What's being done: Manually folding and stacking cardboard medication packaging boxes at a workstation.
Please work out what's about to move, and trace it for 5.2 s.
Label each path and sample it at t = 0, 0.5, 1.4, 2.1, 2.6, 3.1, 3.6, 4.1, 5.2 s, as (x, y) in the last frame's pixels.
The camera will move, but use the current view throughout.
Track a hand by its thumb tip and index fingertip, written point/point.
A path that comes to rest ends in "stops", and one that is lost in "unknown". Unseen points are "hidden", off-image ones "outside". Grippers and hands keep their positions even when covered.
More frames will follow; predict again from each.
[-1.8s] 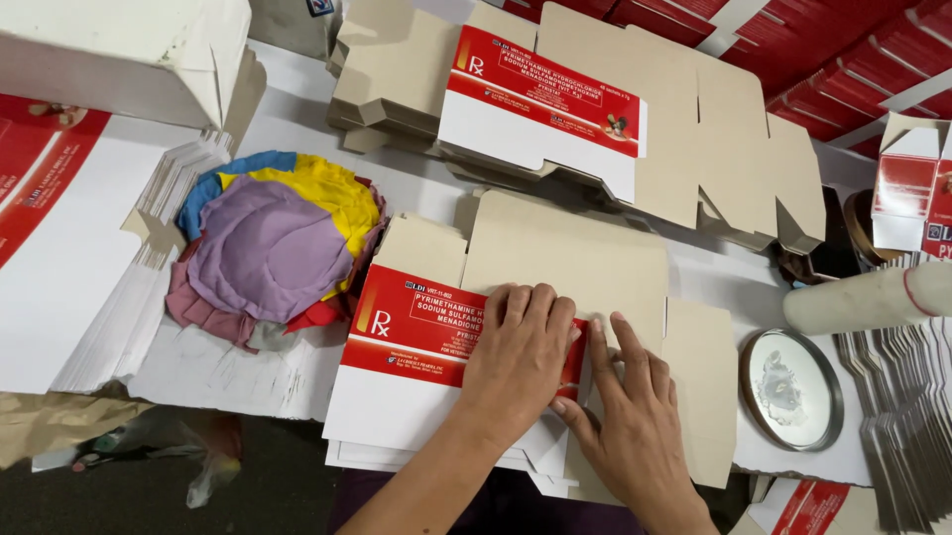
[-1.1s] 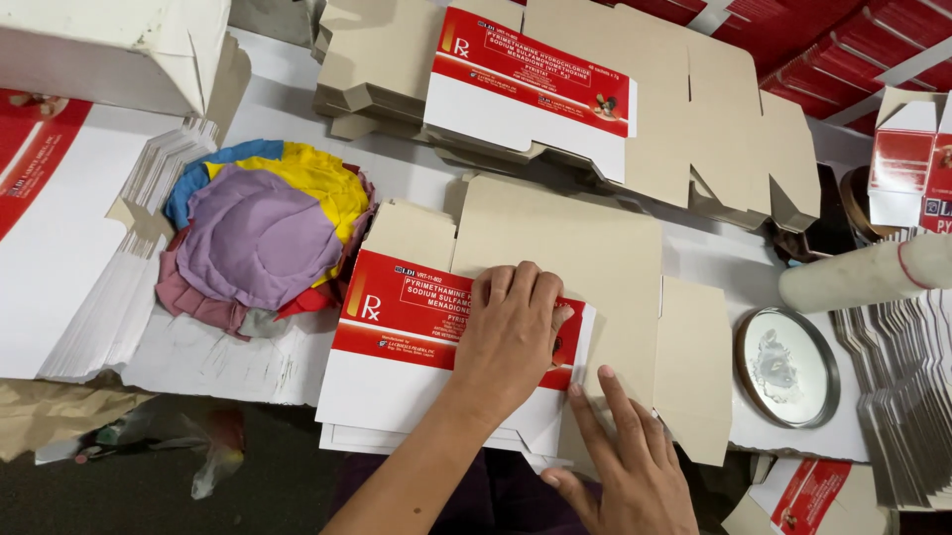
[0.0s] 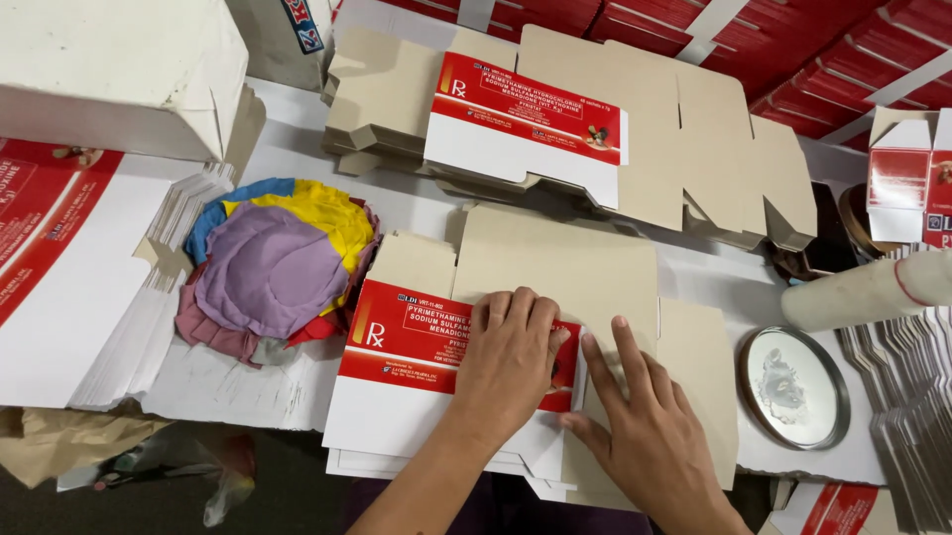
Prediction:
red and white medication carton: (516, 354) (516, 354) (505, 349) (508, 347) (510, 344) (509, 348) (501, 364) (491, 343) (509, 359)
red and white medication carton: (595, 126) (595, 126) (595, 126) (595, 126) (595, 126) (595, 126) (595, 126) (595, 126) (596, 148)
left hand: (567, 331)/(549, 317) (564, 332)/(549, 317) (551, 331)/(547, 322) (567, 338)/(549, 313) (568, 339)/(549, 316) (566, 342)/(549, 320) (579, 373)/(572, 313) (555, 409)/(534, 397) (584, 430)/(568, 334)
right hand: (564, 418)/(591, 337) (553, 452)/(590, 367) (591, 379)/(621, 315) (544, 439)/(618, 307) (546, 447)/(615, 308) (544, 453)/(611, 312) (598, 380)/(605, 320) (592, 370)/(598, 316) (604, 224)/(616, 142)

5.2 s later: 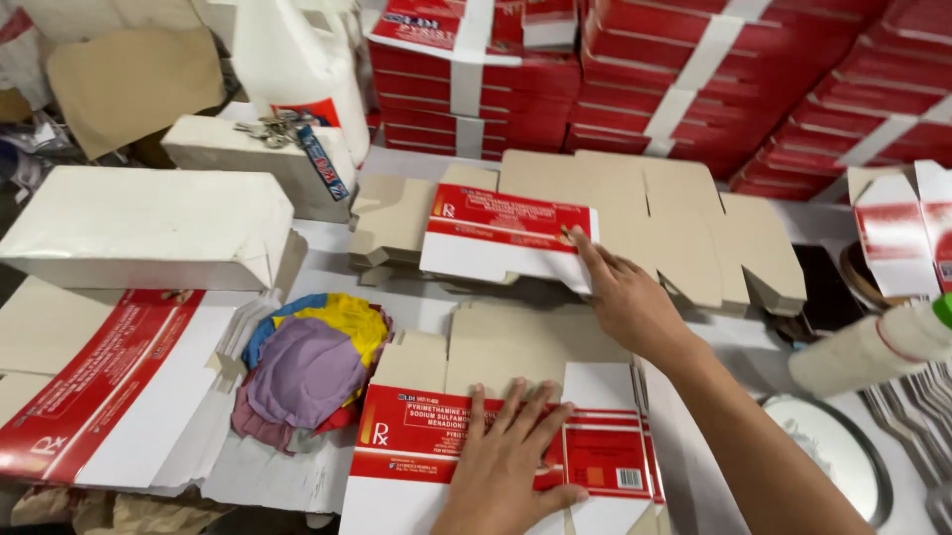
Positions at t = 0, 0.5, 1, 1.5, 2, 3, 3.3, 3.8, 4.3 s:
red and white medication carton: (580, 230) (551, 269) (511, 429) (512, 425) (518, 418) stops
left hand: (586, 500)/(563, 404) (582, 481)/(562, 389) (426, 417)/(415, 366) (431, 404)/(420, 375) (462, 431)/(440, 398) (647, 292)/(648, 286) (654, 298)/(652, 294) (657, 296)/(656, 292) (667, 294)/(667, 289)
right hand: (588, 298)/(580, 229) (599, 351)/(569, 296) (573, 475)/(582, 395) (556, 495)/(590, 383) (554, 519)/(593, 387) (726, 478)/(805, 405) (765, 472)/(806, 403) (772, 476)/(806, 426) (789, 480)/(795, 446)

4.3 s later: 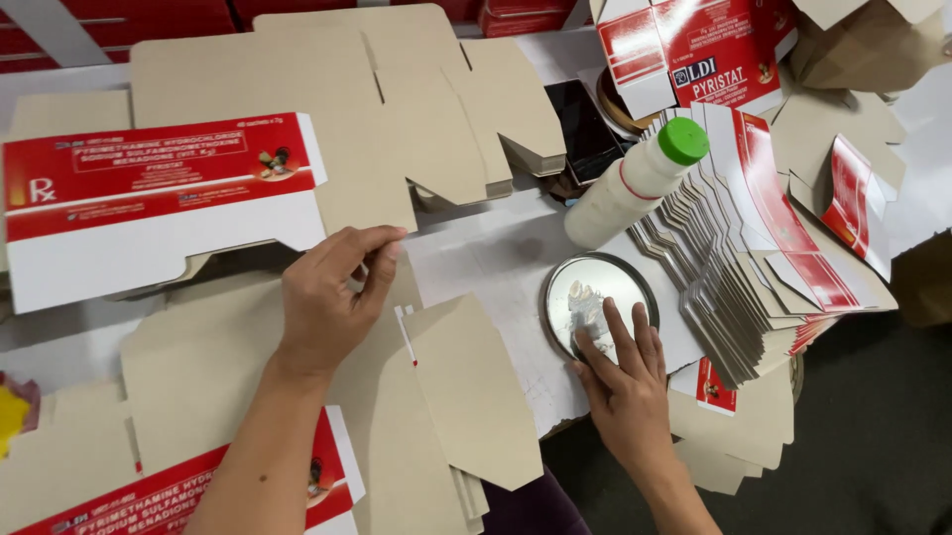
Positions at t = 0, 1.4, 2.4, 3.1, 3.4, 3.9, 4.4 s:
red and white medication carton: (297, 428) (282, 449) (294, 440) (292, 442) (288, 446) (296, 445) (278, 458)
left hand: (396, 243)/(396, 236) (263, 466)/(247, 445) (276, 456)/(257, 441) (282, 453)/(264, 439) (282, 453)/(263, 440) (275, 450)/(266, 440) (279, 452)/(274, 443)
right hand: (576, 367)/(575, 334) (324, 496)/(304, 425) outside/(353, 490) outside/(363, 497) outside/(354, 494) (503, 425)/(537, 341) (370, 462)/(354, 395)

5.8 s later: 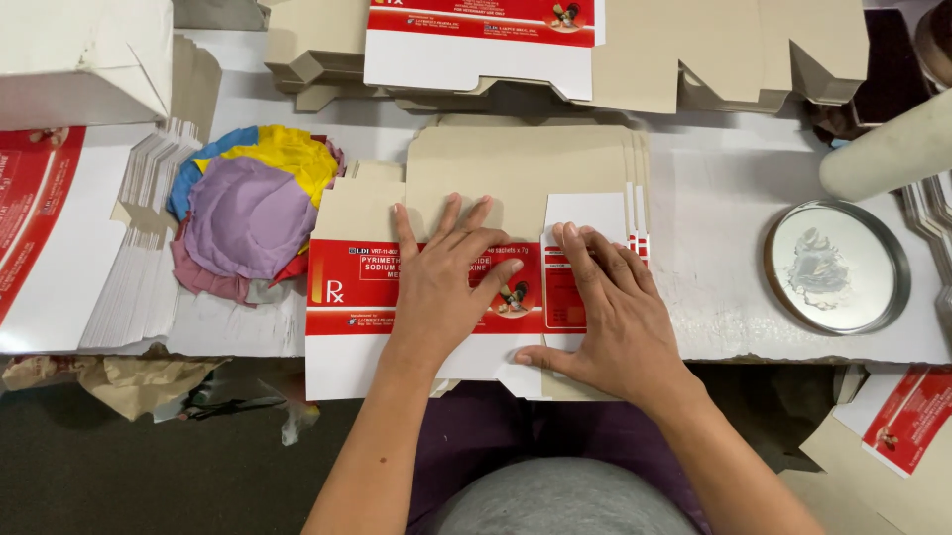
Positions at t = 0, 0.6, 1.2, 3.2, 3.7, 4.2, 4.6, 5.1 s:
red and white medication carton: (476, 267) (474, 269) (468, 287) hidden hidden hidden hidden hidden
stack of folded medication cartons: hidden hidden hidden (644, 224) (580, 277) (612, 240) (505, 237) (490, 252)
left hand: (521, 267)/(510, 246) (518, 264)/(507, 244) (573, 362)/(534, 288) (405, 358)/(353, 306) (424, 351)/(345, 263) (434, 311)/(395, 267) (392, 264)/(341, 243) (432, 259)/(424, 224)
right hand: (513, 367)/(567, 225) (513, 367)/(569, 227) (573, 302)/(573, 237) unknown

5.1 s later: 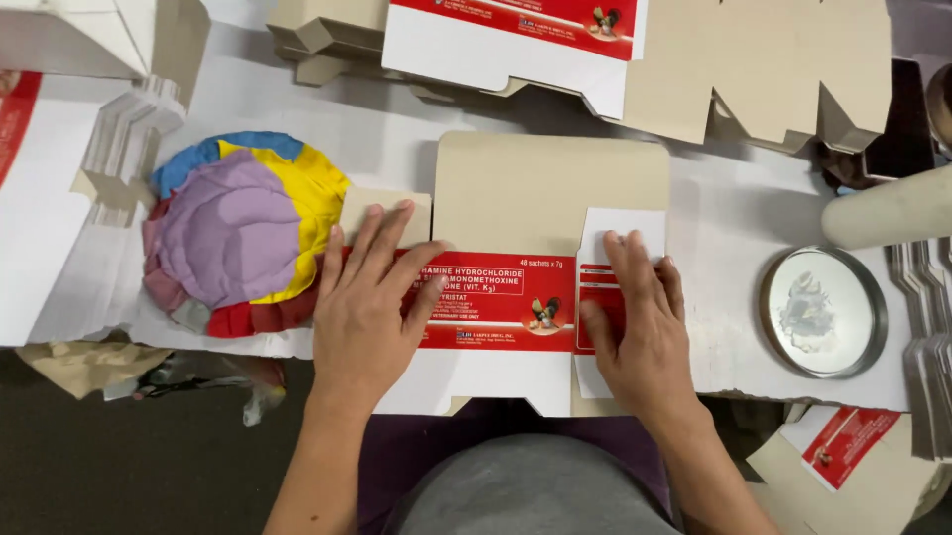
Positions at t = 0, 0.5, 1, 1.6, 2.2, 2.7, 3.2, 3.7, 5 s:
stack of folded medication cartons: (506, 282) (508, 281) (510, 296) (523, 309) (522, 299) (526, 289) (524, 301) (516, 302) (500, 289)
glue bottle with green cap: (890, 210) (890, 210) (890, 210) (890, 210) (921, 216) (846, 203) stops
left hand: (444, 283)/(438, 244) (464, 298)/(447, 245) (469, 305)/(449, 239) (590, 384)/(591, 283) (581, 376)/(583, 279) (571, 368)/(572, 275) (579, 372)/(576, 277) (578, 374)/(569, 277) (559, 357)/(563, 289)
right hand: (575, 314)/(641, 239) (544, 361)/(631, 237) (593, 325)/(625, 252) (615, 341)/(706, 267) (908, 236)/outside (925, 249)/outside (867, 228)/(877, 219) (863, 234)/(880, 217) (765, 327)/(787, 331)

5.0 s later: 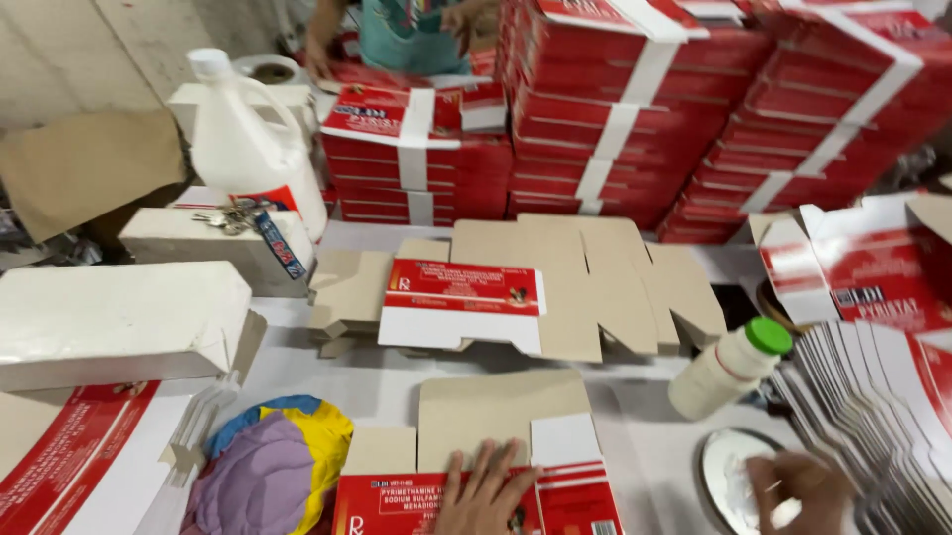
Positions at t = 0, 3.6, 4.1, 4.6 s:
stack of folded medication cartons: (483, 473) hidden (44, 417) (33, 452)
white rectangular box: (122, 324) (124, 251) (240, 149) (42, 290)
right hand: (731, 471)/(756, 472) (145, 310)/(128, 159) (262, 237)/(256, 74) (61, 334)/outside

